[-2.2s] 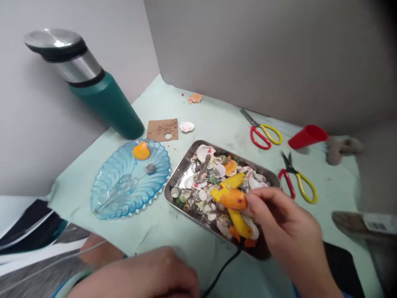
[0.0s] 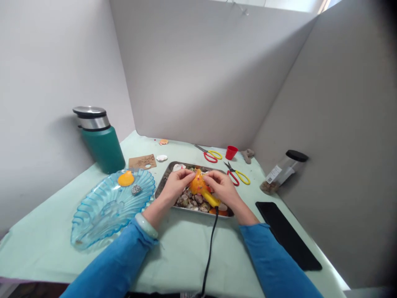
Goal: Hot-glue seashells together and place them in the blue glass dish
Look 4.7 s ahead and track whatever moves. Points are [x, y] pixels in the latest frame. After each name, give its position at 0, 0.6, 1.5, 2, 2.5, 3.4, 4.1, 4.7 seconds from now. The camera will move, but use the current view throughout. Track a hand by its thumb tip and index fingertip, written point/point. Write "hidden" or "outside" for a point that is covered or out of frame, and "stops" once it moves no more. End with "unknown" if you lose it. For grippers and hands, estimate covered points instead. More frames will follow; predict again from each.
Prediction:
orange scallop shell with small decorations: [198, 185] [200, 188] [200, 186] [200, 181] [200, 177] [193, 185] [192, 188] [187, 178]
left hand: [198, 175]/[197, 178] [198, 179]/[198, 184] [197, 179]/[197, 182] [197, 180]/[198, 179] [194, 183]/[198, 170] [203, 184]/[203, 183] [202, 180]/[198, 186] [196, 173]/[193, 176]
right hand: [205, 177]/[206, 182] [207, 181]/[205, 185] [208, 181]/[208, 187] [208, 181]/[206, 182] [209, 182]/[206, 182] [205, 186]/[204, 189] [202, 189]/[201, 192] [205, 183]/[206, 186]

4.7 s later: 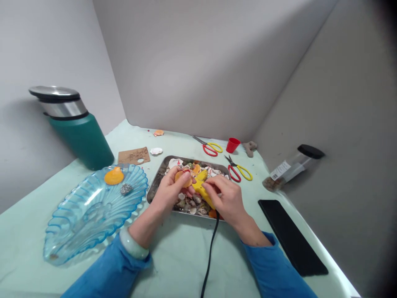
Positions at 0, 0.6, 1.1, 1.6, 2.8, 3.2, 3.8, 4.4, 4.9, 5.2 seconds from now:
orange scallop shell with small decorations: [184, 179] [193, 185] [193, 187] [194, 188] [195, 195] stops
left hand: [194, 173]/[190, 175] [199, 178]/[199, 180] [201, 182]/[199, 183] [202, 184]/[200, 184] [201, 184]/[198, 187] [203, 185]/[199, 185] stops

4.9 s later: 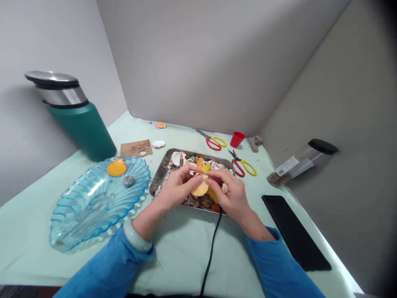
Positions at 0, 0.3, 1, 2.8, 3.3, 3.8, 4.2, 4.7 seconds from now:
orange scallop shell with small decorations: [200, 188] [201, 188] [198, 187] [197, 186] [195, 185] [194, 181] [190, 177] [193, 176]
left hand: [206, 177]/[204, 175] [206, 179]/[204, 178] [205, 177]/[202, 176] [205, 179]/[199, 178] [203, 178]/[199, 177] [201, 171]/[198, 176] [192, 163]/[194, 170] [198, 169]/[196, 171]

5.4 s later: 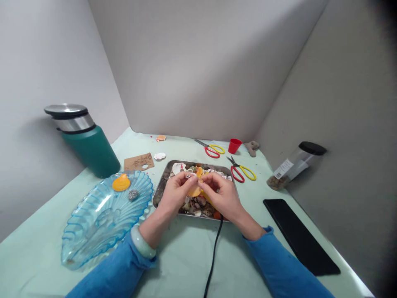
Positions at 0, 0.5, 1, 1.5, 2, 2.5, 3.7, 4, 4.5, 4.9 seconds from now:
left hand: [200, 176]/[197, 182] [197, 177]/[194, 179] [197, 176]/[197, 176] [205, 190]/[207, 185] [196, 178]/[196, 176] [196, 179]/[194, 186] [198, 187]/[203, 186] [196, 186]/[201, 188] [194, 180]/[194, 185] [193, 182]/[191, 188]
right hand: [200, 182]/[201, 185] [202, 184]/[201, 184] [206, 185]/[200, 186] [209, 182]/[203, 180] [202, 186]/[201, 189] [201, 189]/[201, 192] [205, 186]/[207, 194] [204, 186]/[207, 195] [203, 187]/[206, 196] [208, 185]/[209, 192]

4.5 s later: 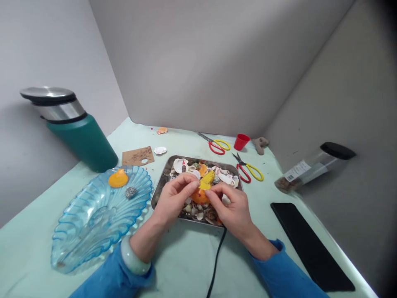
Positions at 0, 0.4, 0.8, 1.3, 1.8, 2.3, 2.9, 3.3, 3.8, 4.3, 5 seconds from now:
orange scallop shell with small decorations: [200, 196] [203, 193] [203, 192] [205, 193] [206, 194] [203, 192] [201, 193] [201, 196] [205, 192] [206, 178] [204, 179]
left hand: [198, 182]/[197, 187] [196, 186]/[193, 192] [193, 191]/[191, 198] [187, 199]/[182, 206] [193, 204]/[197, 211] [191, 174]/[192, 176] [203, 186]/[202, 187] [204, 189]/[201, 198] [203, 186]/[201, 179] [205, 191]/[201, 176] [198, 183]/[197, 173]
right hand: [208, 190]/[210, 200] [213, 188]/[214, 196] [213, 188]/[214, 196] [213, 188]/[214, 197] [214, 188]/[214, 197] [214, 188]/[214, 196] [211, 189]/[210, 194] [210, 190]/[208, 195] [216, 187]/[213, 191] [213, 189]/[210, 188] [214, 189]/[214, 180]

